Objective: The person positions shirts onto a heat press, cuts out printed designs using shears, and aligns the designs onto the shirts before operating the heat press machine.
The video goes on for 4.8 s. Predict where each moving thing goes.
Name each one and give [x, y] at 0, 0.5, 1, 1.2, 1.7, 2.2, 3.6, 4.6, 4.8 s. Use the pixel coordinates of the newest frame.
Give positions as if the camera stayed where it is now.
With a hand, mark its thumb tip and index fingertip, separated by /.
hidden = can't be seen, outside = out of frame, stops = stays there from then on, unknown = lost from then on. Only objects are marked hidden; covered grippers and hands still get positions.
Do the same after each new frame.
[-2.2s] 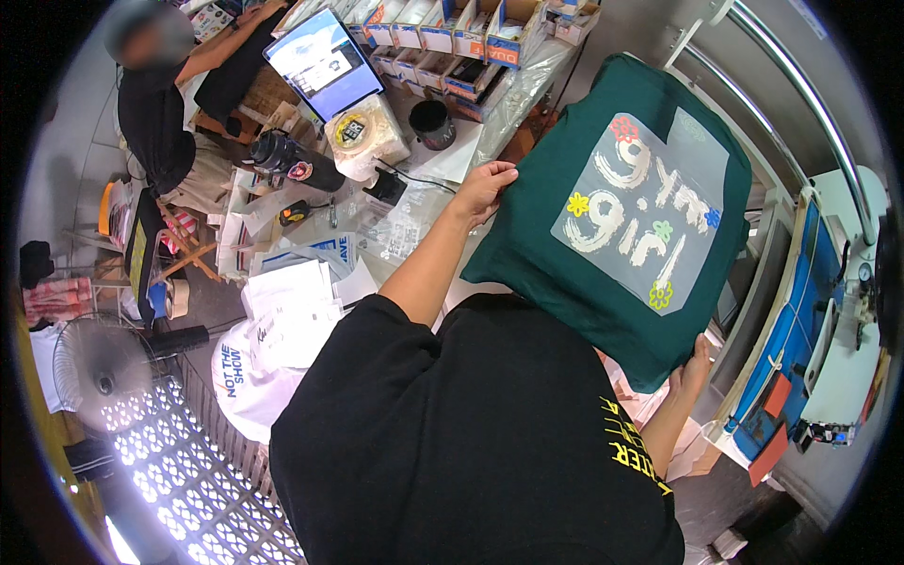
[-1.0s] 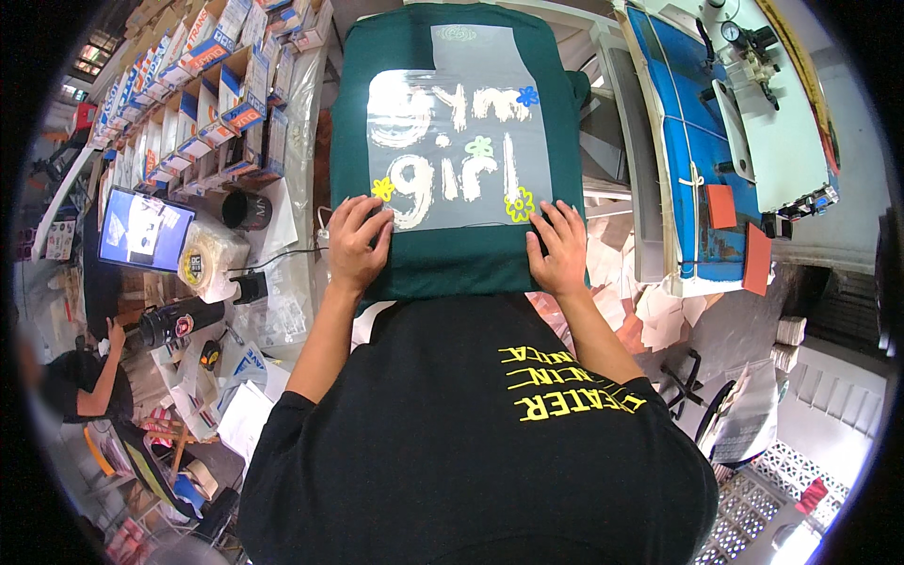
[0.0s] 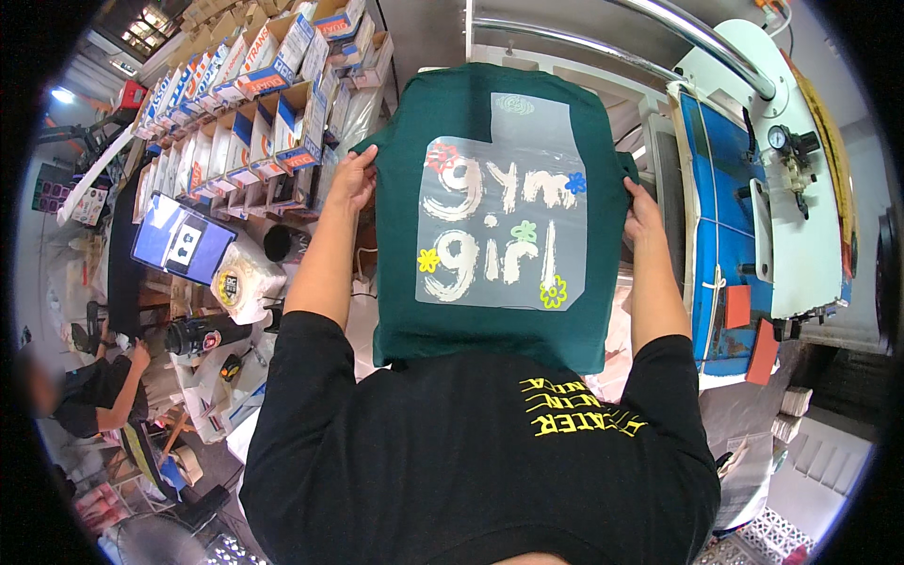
dark green t-shirt: [497, 215] [506, 215] [506, 216] [506, 218] [505, 219] [503, 218] [501, 224] [498, 331] [498, 331]
blue heat press head with control box: [756, 226] [756, 226] [756, 226] [756, 226] [756, 226] [756, 226] [756, 226] [733, 242] [682, 237]
left hand: [372, 145]/[373, 146] [356, 144]/[359, 148] [362, 141]/[362, 141] [363, 140]/[363, 142] [427, 259]/[430, 236] [429, 261]/[431, 238] [367, 231]/[370, 204] [428, 301]/[429, 292] [425, 296]/[426, 287]
right hand: [625, 177]/[618, 174] [640, 180]/[633, 174] [645, 180]/[639, 173] [645, 181]/[637, 175] [565, 290]/[579, 263] [560, 293]/[574, 266] [620, 288]/[622, 280] [739, 299]/[757, 311] [693, 309]/[722, 299]

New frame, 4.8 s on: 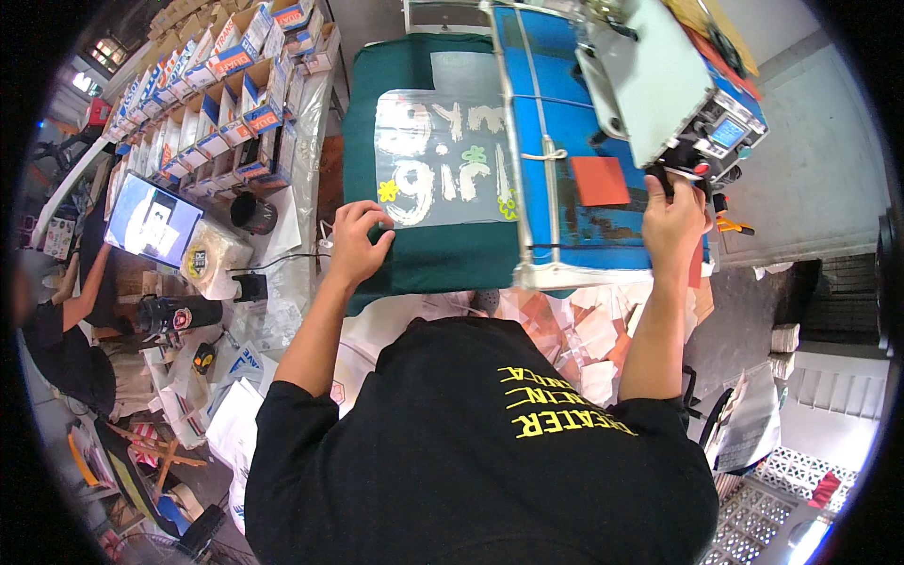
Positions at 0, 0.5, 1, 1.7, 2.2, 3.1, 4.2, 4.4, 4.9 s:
blue heat press head with control box: [614, 120] [476, 111] [488, 147] [493, 100] [500, 133] [478, 106] stops
left hand: [387, 232]/[387, 221] [313, 272]/[311, 264] [425, 425]/[419, 424] [471, 538]/[456, 553] [448, 509]/[432, 516] [213, 192]/[197, 196] [240, 181]/[230, 178] [242, 182]/[233, 177] [243, 192]/[233, 185]
right hand: [645, 181]/[669, 168] [474, 153]/[548, 73] [500, 115]/[552, 68] [494, 130]/[495, 81] [494, 173]/[511, 117] [526, 176]/[542, 145] [545, 159]/[564, 151] [542, 156]/[563, 151] [537, 156]/[562, 150]

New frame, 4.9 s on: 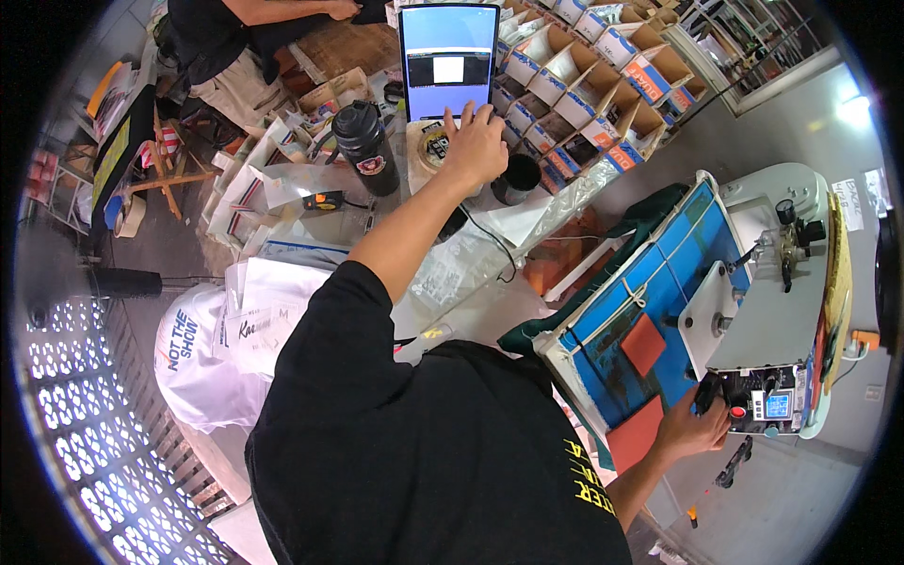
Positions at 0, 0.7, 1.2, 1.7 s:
blue heat press head with control box: [703, 318] [703, 344] [700, 354] [699, 360]
left hand: [501, 145]/[498, 129] [525, 289]/[524, 274] [428, 368]/[428, 361] [482, 388]/[481, 379]
right hand: [701, 385]/[714, 394] [695, 375]/[713, 374] [694, 372]/[711, 368] [695, 377]/[711, 379]

